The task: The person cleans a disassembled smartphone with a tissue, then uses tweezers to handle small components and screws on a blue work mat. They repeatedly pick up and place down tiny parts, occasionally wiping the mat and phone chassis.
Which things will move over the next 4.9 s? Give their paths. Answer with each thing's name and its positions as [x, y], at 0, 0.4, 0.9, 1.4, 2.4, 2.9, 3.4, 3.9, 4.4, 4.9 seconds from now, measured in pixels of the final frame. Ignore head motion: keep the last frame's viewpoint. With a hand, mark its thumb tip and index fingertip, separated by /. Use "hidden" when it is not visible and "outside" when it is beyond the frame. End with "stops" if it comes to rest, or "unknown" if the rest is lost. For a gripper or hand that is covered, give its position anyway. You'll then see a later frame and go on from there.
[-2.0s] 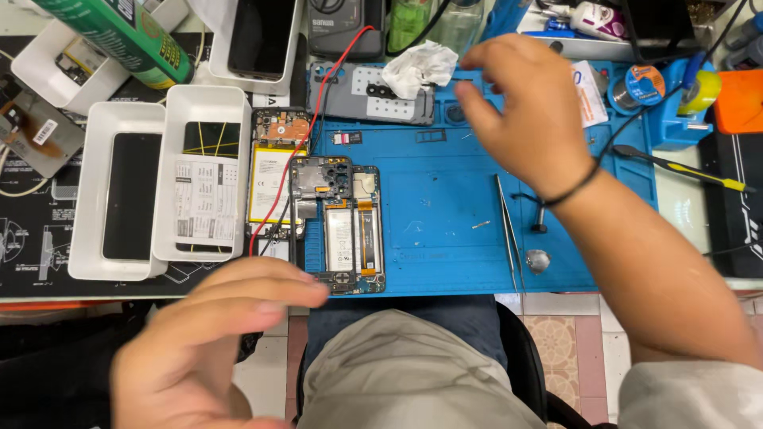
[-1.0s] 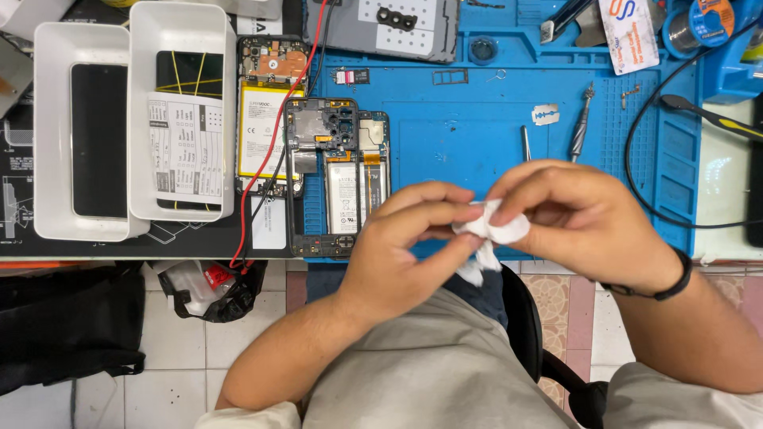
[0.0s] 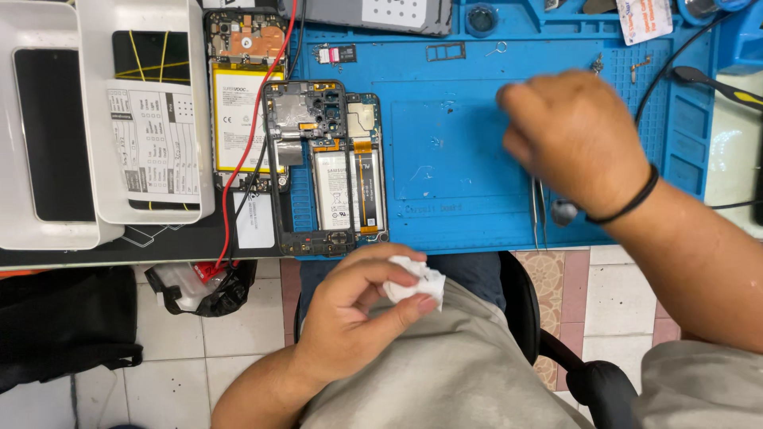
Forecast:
crumpled white tissue: [416, 282] [384, 237] [386, 252] [494, 260] [498, 216] [515, 215] [515, 215] [515, 215] [507, 209] [483, 225]
metal tweezers: [538, 205] [538, 205] [675, 153] [701, 150] stops
tiny silver metal strip: [506, 105] [503, 68] stops
left hand: [425, 307]/[415, 280] [397, 264]/[366, 237] [389, 278]/[356, 246] [496, 293]/[482, 263] [511, 280]/[513, 261] [523, 266]/[525, 244] [515, 252]/[515, 236] [505, 256]/[505, 241] [466, 343]/[461, 316] [362, 273]/[344, 255]
right hand: [520, 127]/[519, 108] [550, 116]/[555, 96] [678, 166]/[695, 147] [579, 287]/[591, 239] [517, 269]/[517, 233] outside outside [730, 244]/[751, 243] [504, 248]/[500, 229] [507, 254]/[496, 238]

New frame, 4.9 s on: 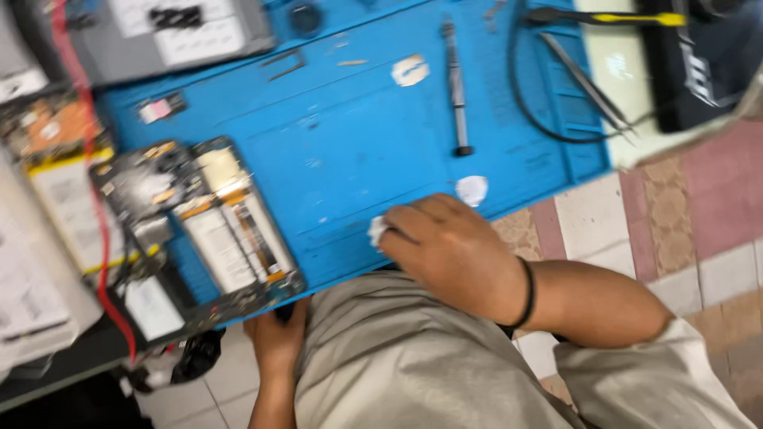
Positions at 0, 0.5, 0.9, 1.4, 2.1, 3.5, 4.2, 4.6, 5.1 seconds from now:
crumpled white tissue: [379, 231] [293, 108] [343, 111] [352, 135] [305, 211] [349, 196] [349, 206] [587, 41] [568, 59]
left hand: [306, 296]/[283, 283] [293, 275]/[274, 266] [292, 277]/[279, 276] [296, 276]/[273, 272] [296, 276]/[254, 272] [304, 288]/[291, 282] [304, 285]/[295, 277] [298, 285]/[289, 272] [282, 282]/[283, 280]
right hand: [410, 255]/[393, 243] [294, 115]/[284, 111] [337, 123]/[319, 123] [316, 155]/[298, 152] [300, 231]/[281, 233] [336, 237]/[330, 228] [358, 241]/[352, 229] [612, 98]/[601, 76] outside

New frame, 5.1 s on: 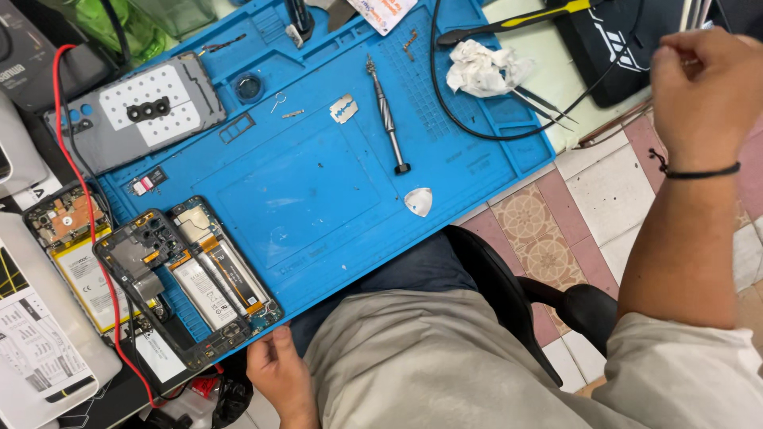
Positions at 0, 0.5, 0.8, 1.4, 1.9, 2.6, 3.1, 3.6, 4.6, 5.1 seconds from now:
small black plastic strip: hidden hidden [506, 194] [373, 283] [362, 289] [368, 303] [364, 308] [379, 301] [383, 296] [381, 293]
left hand: [279, 326]/[282, 325] [333, 338]/[322, 327] [416, 369]/[405, 341] [380, 297]/[355, 274] [376, 308]/[345, 285] [381, 318]/[357, 298] [389, 321]/[362, 300] [397, 325]/[377, 304] [377, 305]/[380, 295] [380, 296]/[380, 296]
right hand: [675, 67]/[672, 52] [661, 60]/[662, 26] [520, 191]/[524, 121] [400, 278]/[362, 198] [401, 279]/[380, 208] [412, 294]/[394, 222] [405, 309]/[403, 282] [402, 301]/[409, 272] [403, 292]/[416, 266] [400, 294]/[409, 271]

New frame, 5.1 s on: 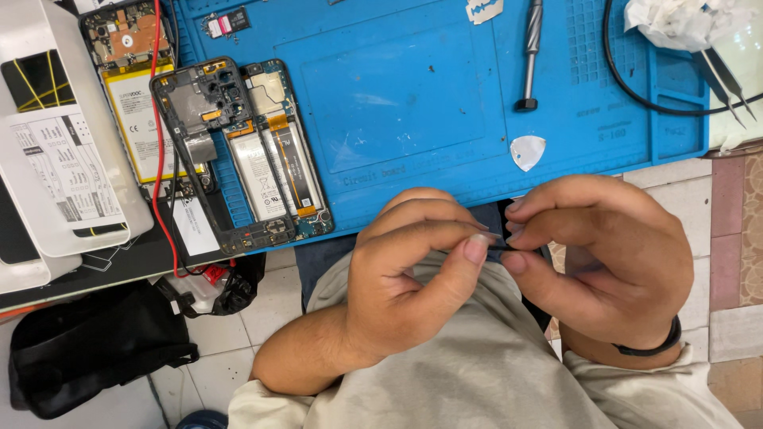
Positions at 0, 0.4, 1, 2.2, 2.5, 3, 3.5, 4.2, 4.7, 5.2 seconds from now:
tiny silver metal strip: outside outside outside outside outside outside outside outside outside [433, 77]
small black plastic strip: [498, 248] [500, 248] [495, 242] [297, 0] stops
left hand: [480, 248]/[480, 248] [481, 257]/[482, 250] [470, 250]/[474, 238] [351, 244]/[339, 234] [341, 235]/[315, 218] [344, 214]/[320, 203] [343, 214]/[319, 204] [344, 214]/[319, 199] [342, 213]/[317, 198] [358, 228]/[329, 206]
right hand: [502, 253]/[527, 231] [506, 254]/[531, 230] [503, 247]/[531, 228] [329, 25]/[336, 0] [484, 315]/[491, 297] [443, 203]/[459, 192] [440, 314]/[420, 288] outside outside outside

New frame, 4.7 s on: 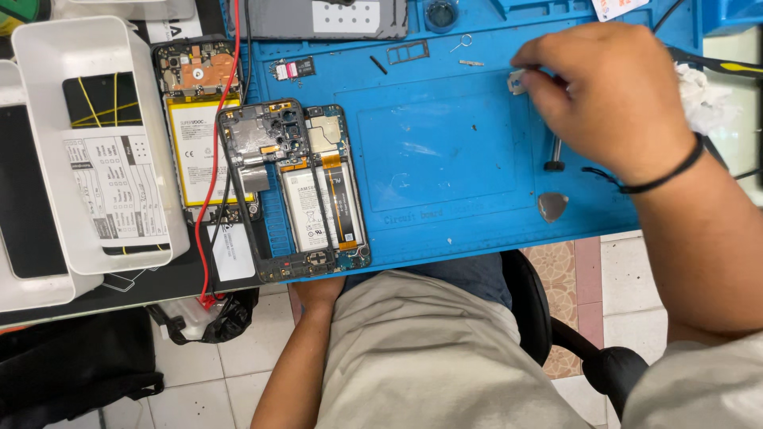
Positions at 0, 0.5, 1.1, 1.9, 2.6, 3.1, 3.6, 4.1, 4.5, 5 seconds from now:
metal tweezers: [698, 157] [698, 157] [698, 157] [698, 157] [698, 157] [698, 157] [698, 157] [683, 141] [718, 238] [558, 216]
tiny silver metal strip: [471, 63] [477, 140] [486, 248] [486, 269] [479, 285] [453, 268] [465, 253] [463, 225] [471, 247] [452, 292]
left hand: [347, 249]/[323, 232] [363, 265]/[335, 241] [462, 278]/[455, 246] [471, 295]/[472, 273] [463, 290]/[462, 285] [432, 285]/[436, 276] [450, 268]/[454, 258] [451, 240]/[452, 231] [452, 262]/[452, 247] [432, 299]/[431, 286]
right hand: [527, 72]/[523, 63] [479, 56]/[472, 44] [510, 242]/[500, 203] [504, 269]/[509, 258] [496, 283]/[495, 276] [579, 153]/[577, 144] [751, 138]/[751, 123] [712, 198]/[718, 186] outside/[755, 204] [548, 231]/[580, 223]

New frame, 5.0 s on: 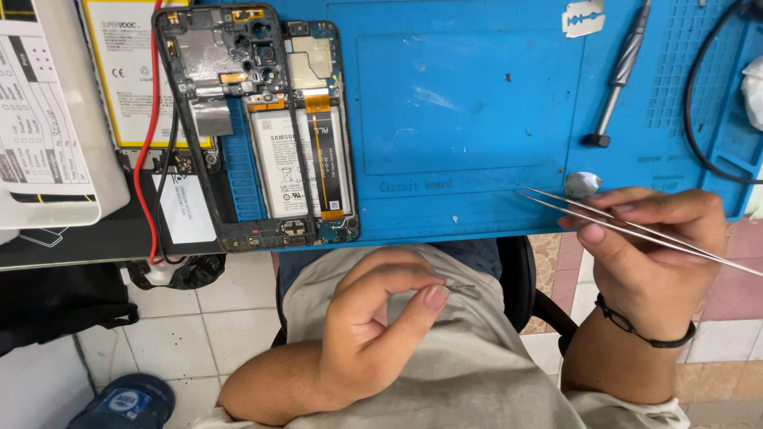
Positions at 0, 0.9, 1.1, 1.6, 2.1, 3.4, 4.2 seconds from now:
metal tweezers: [638, 231] outside outside outside outside outside [711, 355]
tiny silver metal strip: [460, 287] [516, 218] [509, 200] hidden hidden [493, 184] [547, 235]
left hand: [436, 298]/[438, 284] [494, 228]/[492, 207] [493, 214]/[490, 189] [501, 216]/[485, 200] [504, 217]/[488, 197] [480, 194]/[472, 177] [502, 270]/[513, 256]
right hand: [590, 226]/[635, 222] outside outside outside outside outside [663, 321]/[717, 315]

